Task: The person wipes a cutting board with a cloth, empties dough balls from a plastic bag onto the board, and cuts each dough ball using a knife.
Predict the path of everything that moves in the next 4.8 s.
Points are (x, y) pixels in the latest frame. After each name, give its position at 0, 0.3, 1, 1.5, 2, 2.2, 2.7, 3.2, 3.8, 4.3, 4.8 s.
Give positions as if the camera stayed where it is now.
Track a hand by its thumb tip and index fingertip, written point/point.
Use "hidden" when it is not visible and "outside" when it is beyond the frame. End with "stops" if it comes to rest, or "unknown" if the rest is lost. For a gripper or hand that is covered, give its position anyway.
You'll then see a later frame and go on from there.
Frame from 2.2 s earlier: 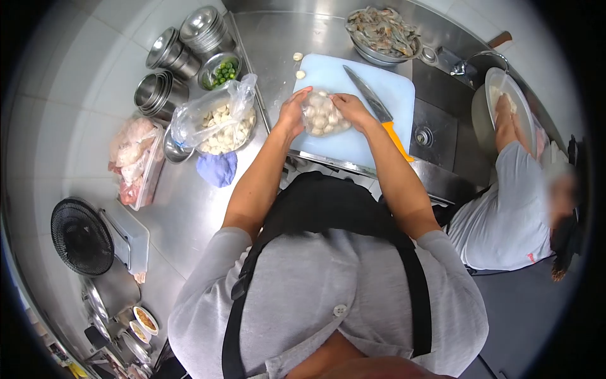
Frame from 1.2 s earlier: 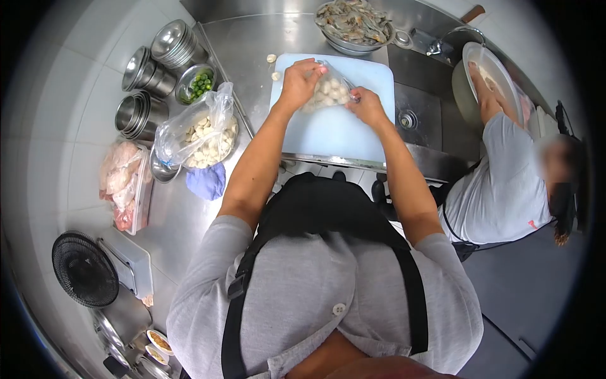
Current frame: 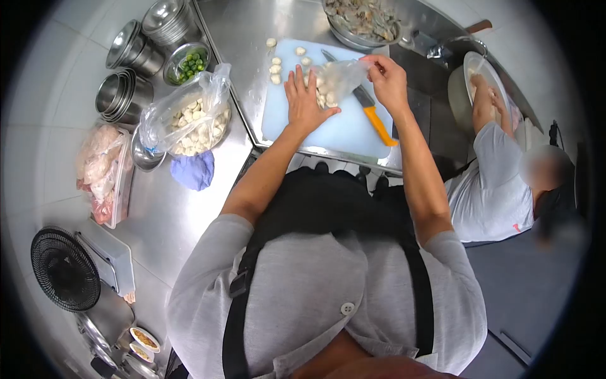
knife with orange handle: (364, 99) (364, 99) (364, 99) (364, 99) (364, 99) (364, 99) (364, 99) (364, 99) (360, 70) (385, 70) (417, 55)
small clear plastic bag: (341, 79) (347, 76) (367, 51) (310, 173) hidden hidden hidden hidden hidden hidden hidden
pile of white dough balls: (325, 92) (322, 92) (319, 88) (319, 88) (319, 88) (319, 88) (319, 88) (319, 88) (324, 85) (328, 83) (344, 77)
white dough ball: hidden hidden hidden (371, 89) (371, 89) (371, 89) (379, 53) (377, 58) hidden hidden hidden
left hand: (337, 112)/(309, 69) (337, 114)/(307, 74) (330, 112)/(304, 87) (312, 189)/(292, 164) (208, 216)/(206, 218) (206, 204)/(204, 208) (207, 222)/(198, 223) (313, 135)/(281, 109) (333, 116)/(310, 76) (342, 112)/(322, 69) (364, 100)/(343, 61)
right hand: (368, 65)/(362, 59) (377, 61)/(371, 55) (398, 53)/(396, 49) (320, 182)/(314, 173) (319, 224)/(314, 219) (342, 224)/(337, 219) (375, 59)/(390, 49) (365, 61)/(368, 60) (373, 122)/(370, 104) (387, 110)/(386, 97) (379, 99)/(376, 87)

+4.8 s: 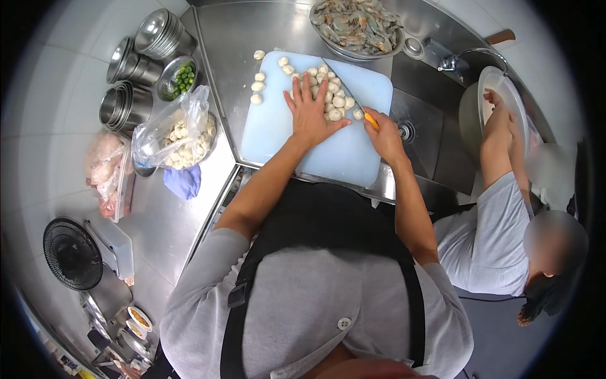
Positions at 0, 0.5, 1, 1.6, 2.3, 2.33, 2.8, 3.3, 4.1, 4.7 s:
knife with orange handle: (354, 100) (355, 100) (354, 94) (355, 93) (304, 139) (305, 140) (299, 138) (316, 123) (307, 139) (309, 129)
white dough ball: (259, 55) (259, 55) (259, 55) (249, 70) (281, 126) (282, 126) (280, 127) hidden hidden hidden
white dough ball: hidden hidden (297, 120) (297, 120) (297, 120) (297, 120) (297, 120) (294, 119) (286, 123) (283, 125)
left hand: (349, 123)/(325, 78) (292, 84)/(269, 59) (311, 74)/(309, 59) (252, 73)/(248, 68) (279, 130)/(276, 125) (280, 130)/(277, 125) (280, 131)/(277, 126) (296, 128)/(292, 114) (283, 125)/(281, 123) (293, 133)/(281, 109)
right hand: (366, 122)/(366, 107) (366, 122)/(366, 108) (362, 114)/(362, 100) (362, 111)/(363, 99) (316, 165)/(324, 162) (315, 166)/(324, 163) (308, 160)/(316, 156) (326, 151)/(335, 150) (317, 163)/(327, 163) (318, 156)/(329, 157)

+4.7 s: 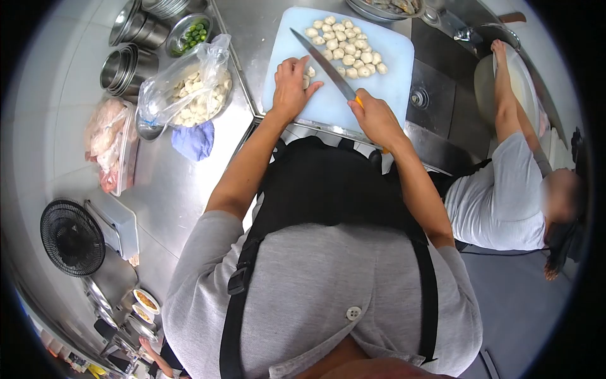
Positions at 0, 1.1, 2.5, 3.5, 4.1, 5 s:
knife with orange handle: (337, 79) (357, 72) (358, 73) (334, 86) (328, 85) (335, 69)
white dough ball: hidden hidden (311, 47) (311, 72) (308, 72) (301, 68)
left hand: (320, 83)/(308, 58) (188, 80)/(186, 75) (314, 52)/(308, 42) (309, 78)/(302, 71) (308, 75)/(302, 70) (313, 77)/(296, 53)
right hand: (350, 103)/(360, 106) (368, 93)/(365, 100) (363, 94)/(368, 105) (347, 110)/(354, 111) (342, 108)/(349, 108) (345, 91)/(351, 88)

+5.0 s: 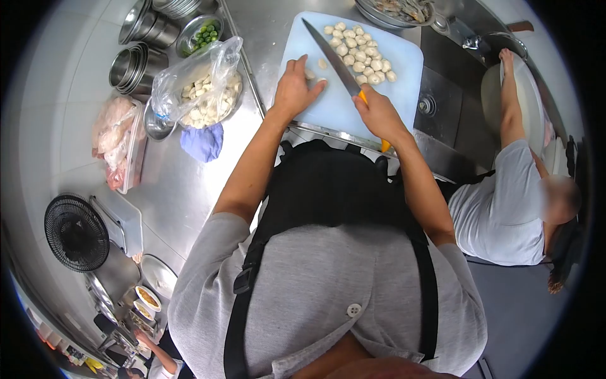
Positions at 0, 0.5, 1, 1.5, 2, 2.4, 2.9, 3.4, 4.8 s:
knife with orange handle: (346, 76) (358, 82) (343, 79) (351, 77) (361, 69) (385, 72) (396, 75) (354, 102) (363, 94)
white dough ball: hidden hidden hidden hidden hidden hidden (339, 61) (327, 83) (332, 82)
left hand: (323, 84)/(306, 59) (320, 68)/(312, 59) (304, 50)/(323, 54) (300, 49)/(321, 54) (314, 70)/(308, 63) (193, 78)/(194, 72) (339, 66)/(335, 55) (318, 89)/(320, 84) (331, 86)/(331, 79)
right hand: (354, 98)/(361, 95) (363, 98)/(362, 102) (355, 93)/(354, 99) (361, 90)/(360, 95) (370, 86)/(365, 89) (392, 93)/(385, 93) (397, 99)/(396, 104) (369, 128)/(374, 127) (376, 120)/(383, 120)

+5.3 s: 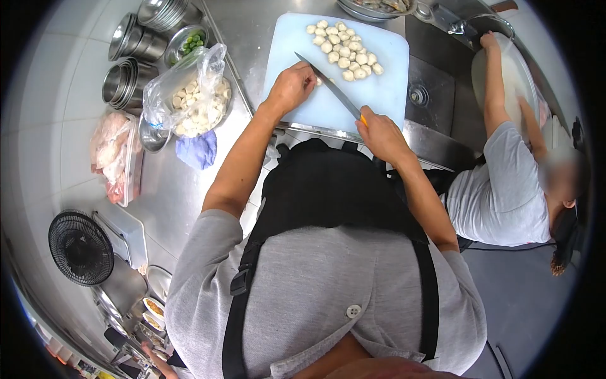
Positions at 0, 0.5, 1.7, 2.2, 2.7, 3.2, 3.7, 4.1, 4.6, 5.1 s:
knife with orange handle: (341, 97) (337, 93) (361, 112) (387, 89) (354, 90) (351, 90) (360, 79) (361, 80) (328, 95) (325, 98)
white dough ball: hidden hidden hidden (347, 70) (342, 70) (341, 69) (326, 73) stops
white dough ball: hidden hidden hidden hidden hidden hidden hidden (308, 68) (296, 82) (301, 85)
left hand: (311, 82)/(310, 81) (311, 85)/(312, 80) (314, 60)/(315, 59) (339, 78)/(334, 67) (325, 75)/(323, 72) (324, 74)/(323, 72) (339, 81)/(337, 70) (313, 74)/(308, 64) (297, 87)/(293, 79) (299, 89)/(296, 85)
right hand: (358, 122)/(366, 120) (351, 115)/(358, 114) (386, 148)/(383, 125) (397, 120)/(397, 111) (370, 116)/(373, 112) (363, 116)/(371, 117) (371, 106)/(380, 108) (373, 107)/(381, 111) (341, 118)/(349, 119) (342, 122)/(351, 122)

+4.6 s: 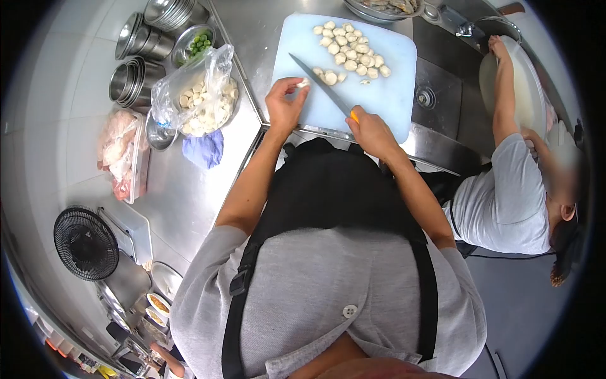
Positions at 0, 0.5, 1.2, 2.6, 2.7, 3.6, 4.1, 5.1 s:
knife with orange handle: (334, 97) (332, 100) (324, 98) (400, 139) (395, 137) (342, 113) (236, 102) (383, 116)
left hand: (304, 88)/(300, 80) (306, 90)/(303, 86) (305, 91)/(304, 87) (342, 90)/(325, 58) (345, 93)/(333, 63) (322, 71)/(319, 60) (189, 75)/(183, 73) (326, 44)/(326, 26)
right hand: (347, 120)/(356, 121) (348, 124)/(357, 124) (338, 118)/(347, 116) (410, 177)/(412, 165) (407, 172)/(409, 157) (346, 136)/(349, 131) (263, 122)/(268, 116) (387, 150)/(389, 143)

